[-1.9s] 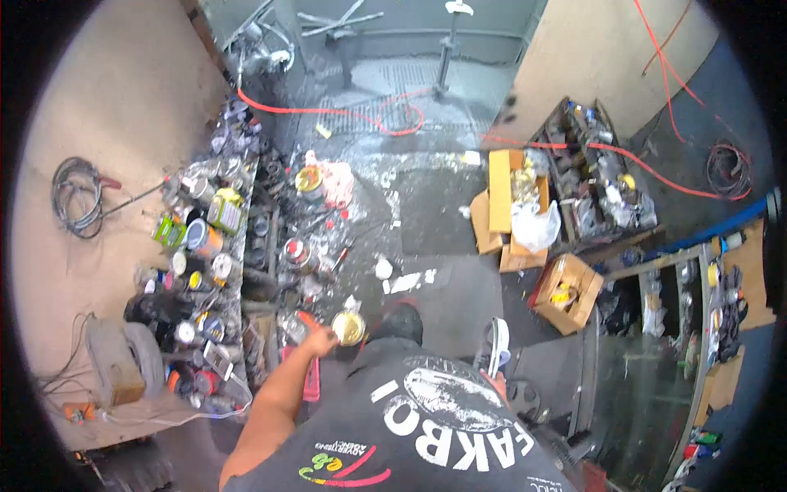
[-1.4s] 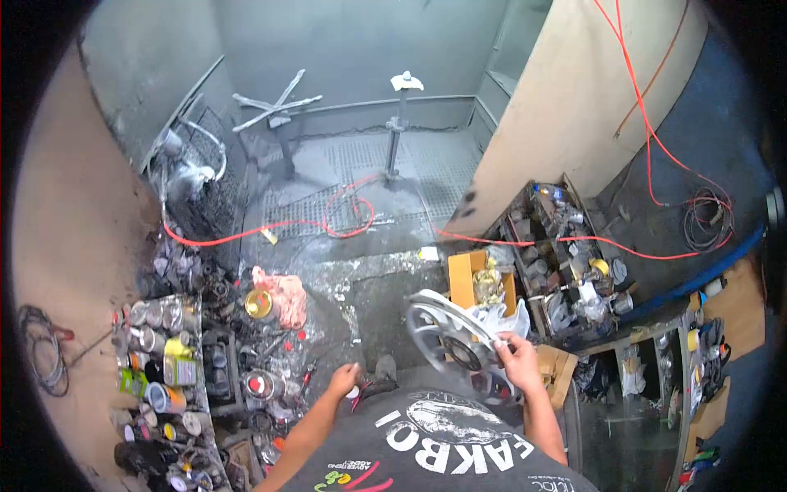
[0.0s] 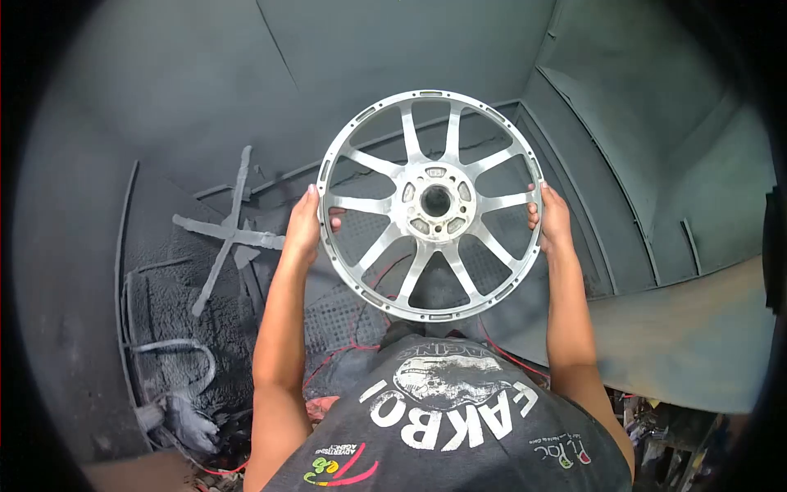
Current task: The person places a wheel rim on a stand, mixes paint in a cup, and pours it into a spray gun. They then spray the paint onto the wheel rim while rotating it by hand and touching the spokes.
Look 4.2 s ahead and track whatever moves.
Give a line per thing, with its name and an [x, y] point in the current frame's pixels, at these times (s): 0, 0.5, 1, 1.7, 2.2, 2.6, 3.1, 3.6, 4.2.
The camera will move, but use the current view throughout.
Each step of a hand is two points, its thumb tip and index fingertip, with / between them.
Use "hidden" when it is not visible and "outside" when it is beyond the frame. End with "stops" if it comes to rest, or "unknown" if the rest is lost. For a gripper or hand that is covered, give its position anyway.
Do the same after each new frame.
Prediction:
silver spoked wheel rim: [433, 203] [422, 197] [428, 205] [396, 230] stops
left hand: [312, 181]/[333, 187] [337, 173]/[351, 187] [338, 194]/[347, 194] [397, 449]/[394, 444] [378, 490]/[379, 488] outside outside outside outside
right hand: [546, 179]/[530, 185] [521, 187]/[510, 193] [523, 186]/[513, 192] [441, 392]/[445, 391] [389, 388]/[398, 380] [336, 433]/[341, 423] [293, 427]/[297, 420] [268, 445]/[273, 441] [299, 476]/[303, 469]

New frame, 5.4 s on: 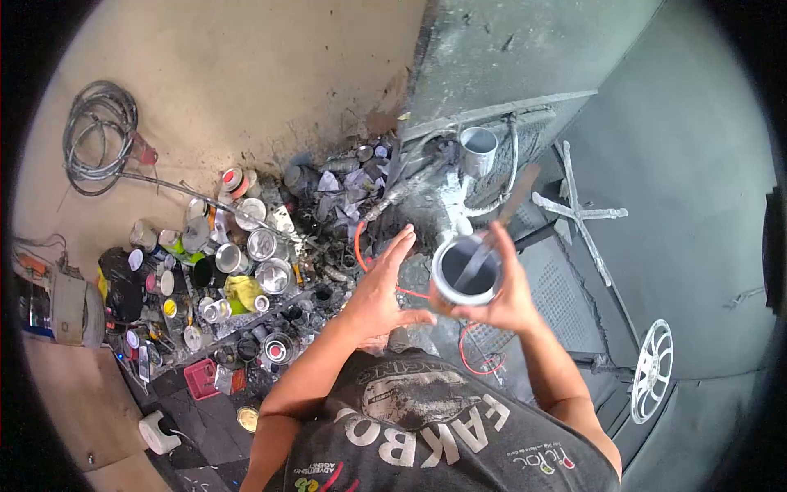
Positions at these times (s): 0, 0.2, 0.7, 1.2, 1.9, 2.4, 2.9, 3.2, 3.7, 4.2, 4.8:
orange paint can with stir stick: [466, 273] [513, 203] [525, 126] [532, 124] [540, 117] [548, 111] [515, 139] [299, 241] [169, 304] [191, 306] [191, 306]
left hand: [436, 320]/[411, 232] [432, 321]/[428, 278] [373, 357]/[370, 335] [361, 369]/[352, 352] [360, 365]/[351, 349] [356, 365]/[349, 348] [322, 379]/[313, 365] [293, 392]/[284, 383] [278, 429]/[275, 427] [277, 426]/[272, 421] [239, 405]/[241, 405]
right hand: [455, 311]/[499, 220] [509, 233]/[543, 161] [521, 149]/[525, 82] [513, 139]/[502, 77] [523, 133]/[498, 73] [525, 114]/[499, 65] [530, 119]/[552, 93] [271, 267]/[269, 184] [159, 324]/[140, 289] [190, 328]/[166, 297] [304, 352]/[315, 354]

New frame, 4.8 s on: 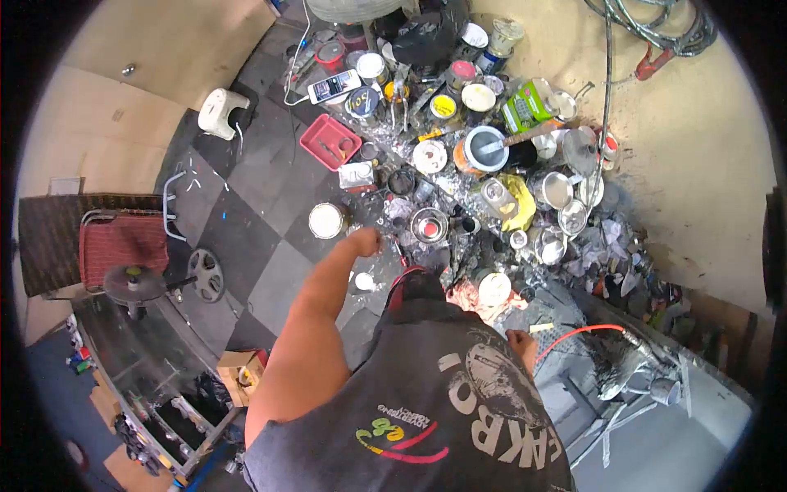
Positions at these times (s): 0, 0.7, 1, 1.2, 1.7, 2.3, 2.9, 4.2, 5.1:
left hand: [378, 247]/[377, 247] [332, 305]/[323, 303] [273, 312]/[268, 305] [264, 300]/[262, 292] [200, 278]/[207, 276] [198, 204]/[202, 205] [188, 179]/[191, 176] unknown
right hand: [511, 328]/[509, 334] [403, 381]/[414, 372] [350, 394]/[359, 387] [331, 396]/[338, 386] [299, 295]/[307, 287] [302, 112]/[330, 90] [297, 95]/[311, 97] [284, 107]/[297, 101] [296, 110]/[316, 96]

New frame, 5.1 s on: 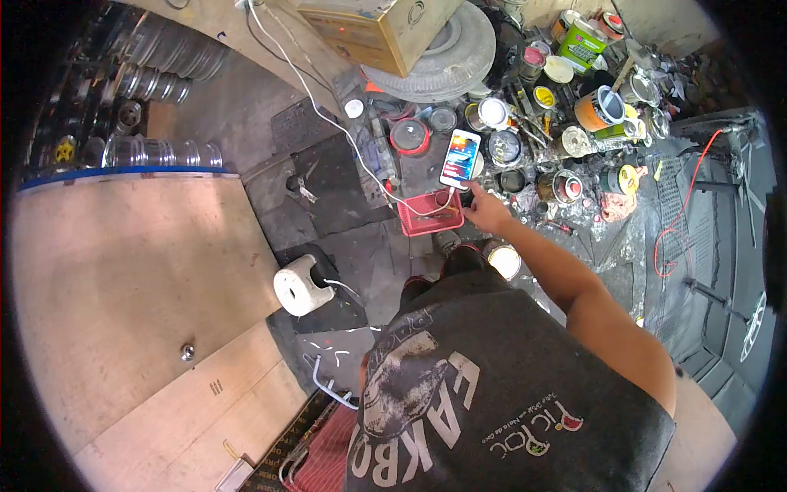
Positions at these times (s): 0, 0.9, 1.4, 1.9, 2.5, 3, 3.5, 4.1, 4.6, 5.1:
right hand: [466, 208]/[466, 180] [466, 205]/[467, 179] [466, 194]/[477, 160] [498, 302]/[513, 278] [571, 346]/[575, 337] [642, 357]/[641, 355] [600, 358]/[597, 357] [688, 214]/[687, 207] [647, 45]/[648, 43] [613, 29]/[617, 16]

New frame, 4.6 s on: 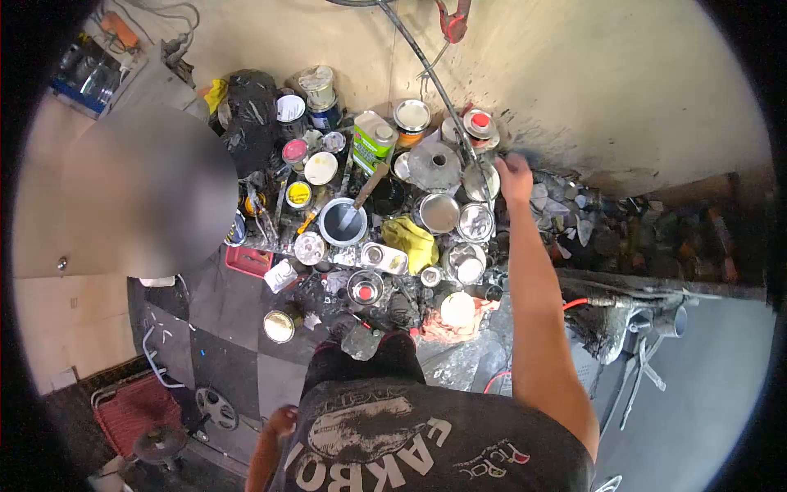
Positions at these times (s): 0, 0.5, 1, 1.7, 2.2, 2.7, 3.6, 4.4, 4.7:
small metal thinner can: [478, 125] [478, 123] [520, 227] [529, 386] [689, 367] [699, 343] [694, 341] [476, 222] [477, 225]
red can cap: [481, 121] [481, 118] [528, 226] [499, 399] [385, 345] [396, 341] [395, 339] [464, 262] [487, 228]
left hand: [291, 414]/[297, 407] [310, 412]/[307, 406] [371, 333]/[376, 320] [489, 403]/[513, 387] [385, 353]/[391, 332] [401, 354]/[405, 332] [399, 349]/[407, 329] [469, 274]/[478, 250] [493, 239]/[500, 219]
right hand: [498, 157]/[509, 156] [471, 131]/[494, 116] [498, 239]/[548, 211] [512, 402]/[561, 387] [679, 368]/[710, 363] [689, 353]/[717, 336] [692, 336]/[704, 339] [474, 241]/[508, 215] [504, 271]/[534, 252]

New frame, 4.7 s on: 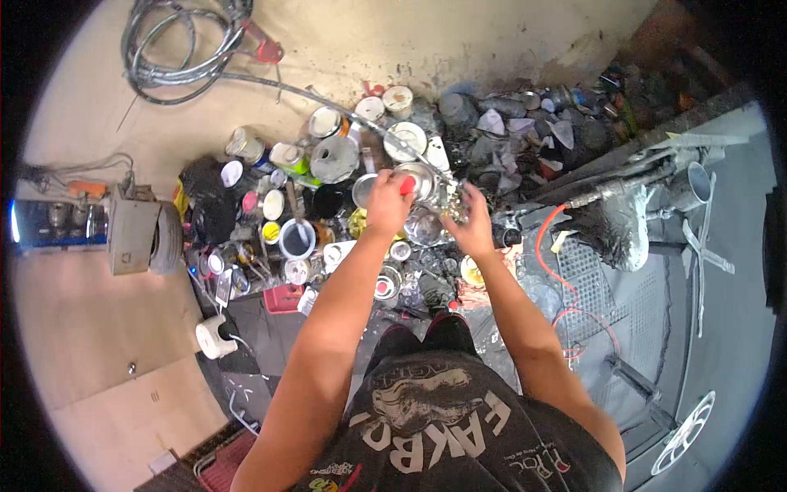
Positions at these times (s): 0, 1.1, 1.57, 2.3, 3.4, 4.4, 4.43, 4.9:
spray gun with metal cup: [674, 184] [666, 165] [644, 346] [528, 448] [608, 465] outside outside outside
left hand: [413, 192]/[410, 170] [386, 400]/[389, 392] [389, 409]/[389, 403] [512, 440]/[514, 440] [611, 454]/[604, 454] [665, 445]/[653, 449] [664, 444]/[652, 448] [654, 449]/[652, 447]
right hand: [444, 216]/[468, 182] [652, 172]/[659, 159] [627, 337]/[618, 337] [510, 468]/[515, 455] [603, 473]/[607, 464] [670, 487]/[668, 486] [668, 488]/[666, 486] outside/[659, 491]

